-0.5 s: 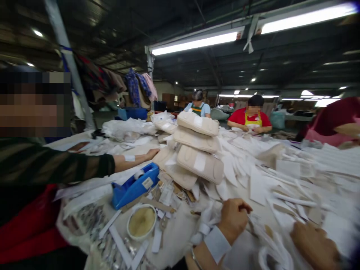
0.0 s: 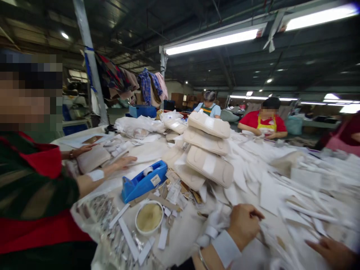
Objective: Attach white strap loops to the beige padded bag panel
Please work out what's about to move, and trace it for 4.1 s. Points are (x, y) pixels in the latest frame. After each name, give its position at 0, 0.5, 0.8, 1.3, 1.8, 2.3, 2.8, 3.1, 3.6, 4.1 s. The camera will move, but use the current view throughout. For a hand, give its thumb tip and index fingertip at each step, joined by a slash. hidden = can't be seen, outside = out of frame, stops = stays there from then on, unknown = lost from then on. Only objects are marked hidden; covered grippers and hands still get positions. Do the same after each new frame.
translucent white wrapping strip: hidden hidden (317, 266) (286, 251) outside outside outside outside outside outside
left hand: (254, 219)/(265, 218) (260, 216)/(267, 216) (288, 224)/(274, 205) (258, 203)/(251, 187) (271, 213)/(263, 190) (273, 212)/(263, 190) (282, 229)/(264, 192) (280, 224)/(264, 192) (278, 216)/(267, 191) (286, 220)/(277, 224)

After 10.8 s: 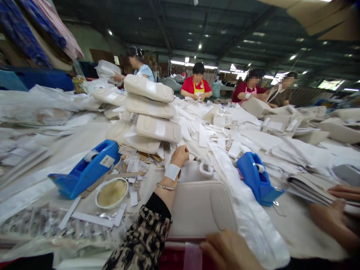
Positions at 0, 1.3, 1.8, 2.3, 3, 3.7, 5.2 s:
translucent white wrapping strip: (193, 256) (192, 165) (189, 163) (189, 162) (189, 163) (189, 161) (188, 158)
left hand: (191, 153)/(188, 154) (190, 156)/(187, 156) (184, 153)/(185, 154) (183, 156)/(186, 153) (183, 156)/(186, 151) (182, 153)/(183, 147) (187, 147)/(185, 144)
right hand: (204, 245)/(209, 256) (200, 158)/(195, 161) (196, 155)/(191, 158) (194, 154)/(192, 157) stops

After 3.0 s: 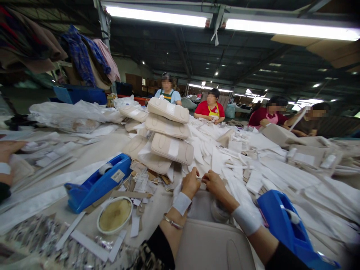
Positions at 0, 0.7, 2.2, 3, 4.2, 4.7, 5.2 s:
translucent white wrapping strip: (201, 191) (201, 188) (201, 186) (201, 186) (202, 180) (201, 223) (201, 259)
left hand: (195, 182)/(199, 176) (194, 177)/(195, 171) (201, 173)/(199, 169) (202, 172)/(200, 170) (200, 163)/(203, 164) (201, 169)/(203, 174) (211, 193)/(210, 191)
right hand: (206, 180)/(203, 182) (209, 180)/(202, 179) (208, 183)/(202, 182) (210, 183)/(205, 185) (201, 196)/(199, 188) (217, 248)/(195, 236) (208, 266)/(192, 248)

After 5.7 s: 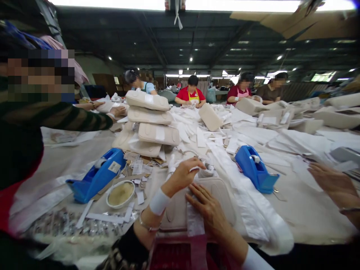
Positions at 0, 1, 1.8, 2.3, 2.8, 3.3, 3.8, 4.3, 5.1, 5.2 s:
translucent white wrapping strip: (195, 212) (196, 210) (199, 232) (200, 239) (194, 196) (193, 192) (195, 193) (197, 186) (195, 195) (195, 195)
left hand: (197, 170)/(205, 170) (197, 214)/(203, 197) (198, 217)/(203, 198) (199, 218)/(202, 199) (187, 201)/(194, 194) (192, 202)/(191, 183) (193, 202)/(198, 192) (191, 202)/(200, 186) (191, 197)/(200, 185) (191, 198)/(200, 185)
right hand: (197, 206)/(185, 196) (206, 259)/(197, 257) outside outside (194, 175)/(193, 180) (194, 174)/(192, 177) (193, 173)/(193, 176) (199, 164)/(196, 165) (264, 158)/(265, 160) (271, 156)/(271, 157)

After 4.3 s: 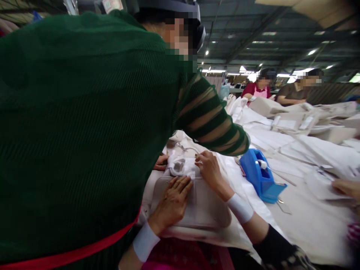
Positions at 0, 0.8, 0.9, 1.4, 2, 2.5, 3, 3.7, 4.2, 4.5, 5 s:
translucent white wrapping strip: (192, 184) (189, 191) stops
small piece of clear tape: hidden hidden hidden (280, 197) (220, 180) (185, 167) (185, 169) hidden hidden hidden hidden
small piece of clear tape: hidden hidden hidden hidden hidden hidden hidden hidden (267, 168) (278, 172) (277, 193)
right hand: (198, 162)/(195, 162) (270, 164)/(271, 166) (278, 162)/(279, 164) (283, 194)/(279, 196) (224, 179)/(223, 184) (192, 167)/(189, 173) (189, 167)/(187, 168) (254, 151)/(252, 153) (277, 166)/(274, 169) (283, 177)/(283, 175) (281, 195)/(282, 200)

